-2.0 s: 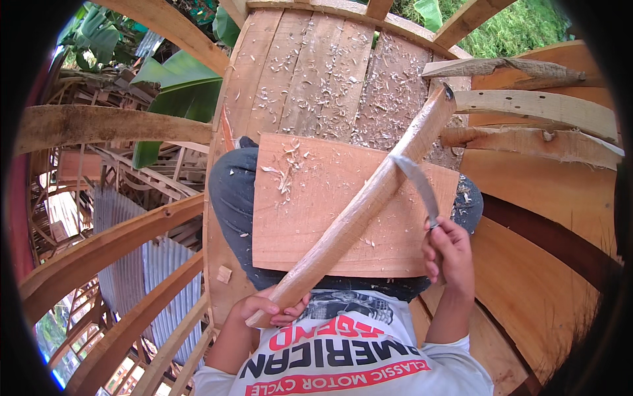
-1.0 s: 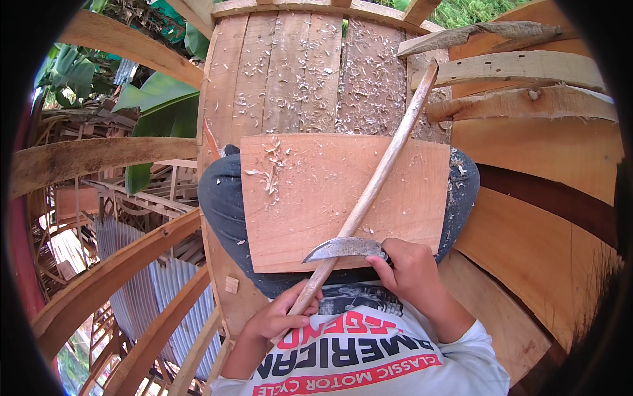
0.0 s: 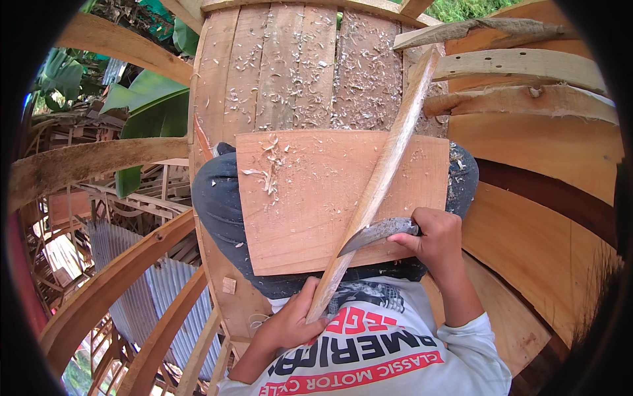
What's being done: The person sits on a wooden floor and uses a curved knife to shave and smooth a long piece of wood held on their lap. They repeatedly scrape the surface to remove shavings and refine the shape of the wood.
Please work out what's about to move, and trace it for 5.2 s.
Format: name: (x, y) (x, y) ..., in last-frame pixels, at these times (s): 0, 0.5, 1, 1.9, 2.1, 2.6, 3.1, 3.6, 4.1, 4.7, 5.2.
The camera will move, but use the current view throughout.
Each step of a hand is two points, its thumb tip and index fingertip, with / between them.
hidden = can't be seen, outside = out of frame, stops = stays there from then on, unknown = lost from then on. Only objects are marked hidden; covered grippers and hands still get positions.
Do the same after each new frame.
long carved wooden piece: (379, 186) (385, 196) (381, 196) (377, 201) (367, 194) (421, 131) (490, 141) (481, 111) (463, 130) (448, 146) (448, 147)
curved knife: (390, 227) (418, 217) (464, 175) (505, 178) (416, 209) (410, 210) (517, 175) (471, 186) (441, 197) (436, 198) (440, 191)
left hand: (324, 319)/(325, 296) (329, 321)/(317, 290) (329, 321)/(313, 291) (321, 329)/(310, 298) (320, 327)/(312, 295) (352, 292)/(315, 248) (407, 305)/(426, 269) (435, 278)/(431, 254) (394, 295)/(402, 261) (389, 312)/(394, 279) (388, 313)/(391, 287)
right hand: (387, 236)/(420, 229) (412, 229)/(434, 233) (453, 190)/(467, 211) (489, 184)/(489, 206) (417, 218)/(437, 225) (370, 242)/(379, 182) (461, 204)/(455, 180) (471, 206)/(448, 204) (436, 217)/(448, 198) (431, 218)/(449, 196) (432, 207)/(453, 190)

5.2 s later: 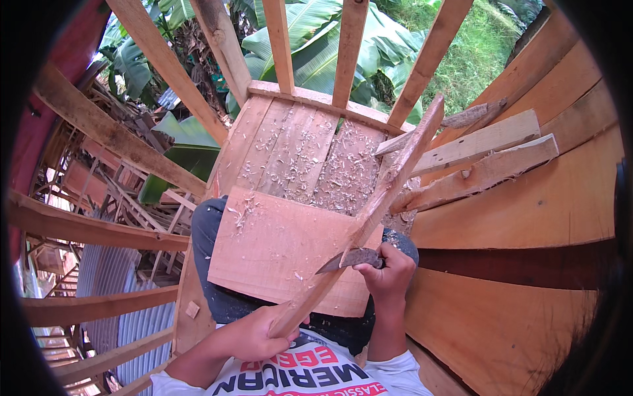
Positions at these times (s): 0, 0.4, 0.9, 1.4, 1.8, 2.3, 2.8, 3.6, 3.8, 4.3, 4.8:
long carved wooden piece: (367, 222) (351, 202) (350, 193) (372, 202) (377, 204) (359, 194) (353, 181) (357, 191) (357, 188) (354, 189) (365, 197)
curved knife: (359, 257) (337, 254) (333, 247) (334, 245) (335, 252) (330, 237) (333, 251) (335, 242) (339, 236) (341, 267) (352, 249)
left hand: (292, 342)/(303, 325) (270, 332)/(291, 313) (269, 327)/(293, 306) (285, 334)/(305, 313) (289, 337)/(311, 316) (284, 329)/(310, 309) (285, 332)/(303, 305) (282, 335)/(305, 310) (281, 334)/(307, 310) (285, 336)/(304, 310) (287, 333)/(308, 313)
right hand: (344, 264)/(378, 262) (353, 288)/(345, 285) (336, 277)/(332, 278) (349, 280)/(337, 282) (354, 284)/(344, 289) (333, 273)/(333, 269) (345, 280)/(339, 284) (346, 278)/(342, 279) (344, 270)/(342, 274) (359, 294)/(358, 296) (361, 281)/(357, 286)

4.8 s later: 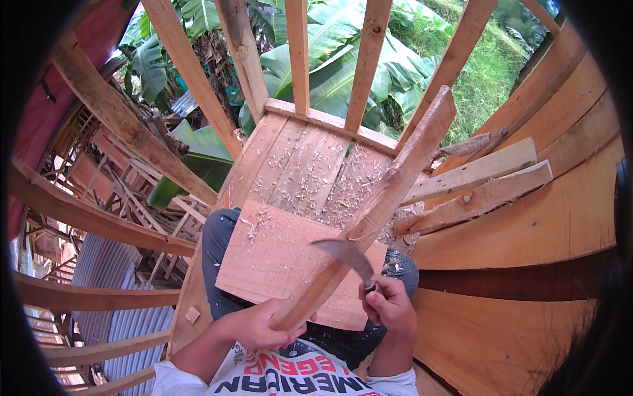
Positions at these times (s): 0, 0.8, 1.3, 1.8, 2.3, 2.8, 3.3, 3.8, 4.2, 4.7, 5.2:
long carved wooden piece: (373, 216) (345, 227) (301, 269) (306, 272) (308, 269) (313, 269) (316, 268) stops
curved knife: (359, 263) (367, 241) (298, 295) (310, 298) (321, 296) (312, 300) (308, 297) (355, 274) (292, 309) (319, 292) (325, 282)
left hand: (292, 340)/(313, 322) (276, 343)/(297, 326) (257, 347)/(281, 340) (263, 344)/(283, 342) (262, 339)/(282, 340) (267, 339)/(285, 339) (268, 332)/(285, 337) stops
right hand: (365, 294)/(362, 299) (363, 275)/(366, 277) (313, 315)/(315, 300) (322, 318)/(322, 306) (328, 318)/(333, 307) (326, 314)/(330, 300) (315, 318)/(320, 303) (350, 305)/(356, 297) (306, 325)/(308, 312) (325, 315)/(330, 304) (327, 310)/(332, 298)

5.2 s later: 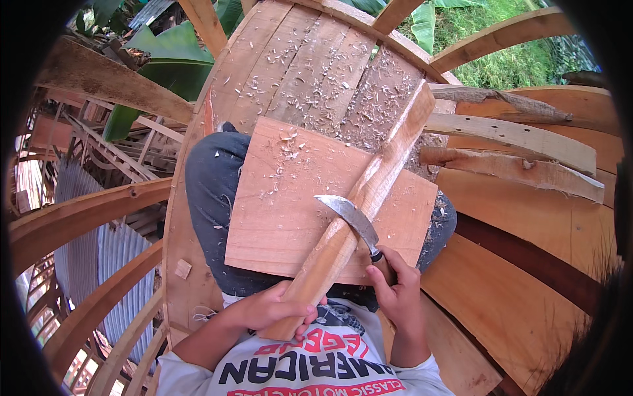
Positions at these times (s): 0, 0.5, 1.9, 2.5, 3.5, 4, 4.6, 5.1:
right hand: (371, 268)/(375, 252) (374, 268)/(361, 263) (377, 253)/(375, 248) (376, 261)/(368, 258) (369, 265)/(367, 256) (381, 260)/(373, 257) (377, 259)/(373, 255) (372, 266)/(365, 264)

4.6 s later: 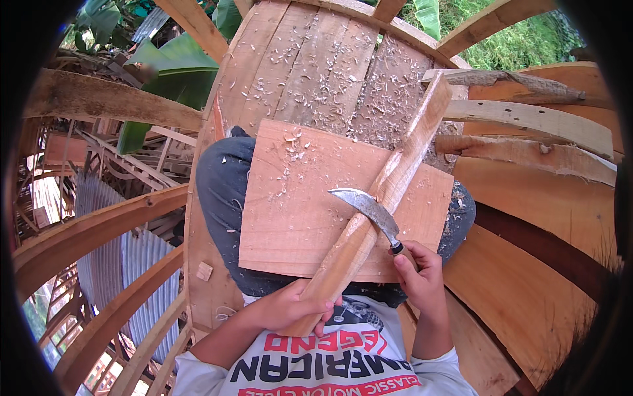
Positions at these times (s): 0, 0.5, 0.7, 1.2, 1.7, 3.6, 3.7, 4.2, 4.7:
long carved wooden piece: (377, 206) (378, 208) (376, 206) (380, 209) (378, 206) (374, 208) (372, 209) (371, 206) (369, 193)
curved knife: (384, 221) (380, 223) (362, 240) (386, 223) (383, 221) (378, 237) (414, 209) (390, 223) (382, 235)
left hand: (332, 306)/(338, 303) (332, 309)/(337, 304) (330, 309)/(334, 305) (328, 304)/(334, 304) (327, 301)/(333, 300) (327, 309)/(333, 305) (326, 308)/(332, 305) (322, 303)/(330, 301) (315, 310)/(315, 301)
right hand: (394, 256)/(390, 252) (388, 263)/(382, 261) (381, 270)/(374, 267) (395, 259)/(390, 254) (388, 259)/(394, 249) (407, 253)/(405, 263) (412, 249)/(410, 253) (403, 258)/(402, 256) (391, 270)/(392, 260)

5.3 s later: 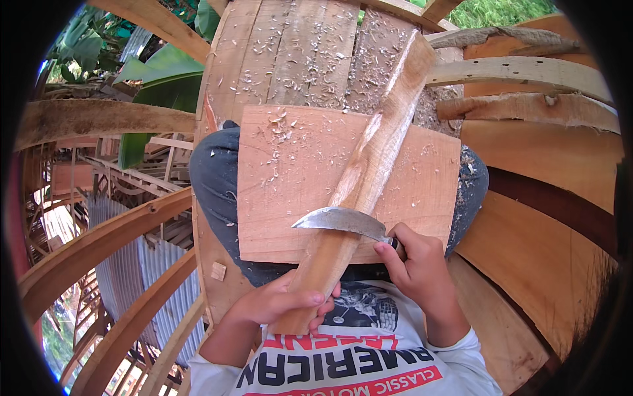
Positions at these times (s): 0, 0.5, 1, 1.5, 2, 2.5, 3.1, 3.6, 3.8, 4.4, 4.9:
long carved wooden piece: (360, 184) (367, 183) (370, 183) (373, 188) (378, 192) (372, 194) (375, 185) (373, 180) (375, 180) (374, 178) (370, 175)
curved knife: (364, 225) (383, 199) (366, 219) (382, 213) (394, 205) (388, 211) (383, 215) (362, 239) (363, 245) (382, 219) (378, 219)
left hand: (322, 297)/(336, 291) (330, 292)/(342, 290) (330, 291)/(349, 292) (334, 293)/(354, 292) (337, 295)/(356, 291) (324, 296)/(355, 282) (346, 314)/(360, 278) (346, 311)/(360, 281) (346, 310)/(359, 278) (341, 311)/(356, 277) (329, 311)/(354, 275)
right hand: (376, 247)/(395, 250) (393, 215)/(417, 225) (375, 235)/(401, 241) (390, 225)/(418, 228) (402, 217)/(430, 224) (395, 228)/(422, 236) (394, 231)/(420, 242) (374, 261)/(393, 254) (381, 287)/(382, 262) (400, 259)/(398, 231) (397, 260)/(393, 231)

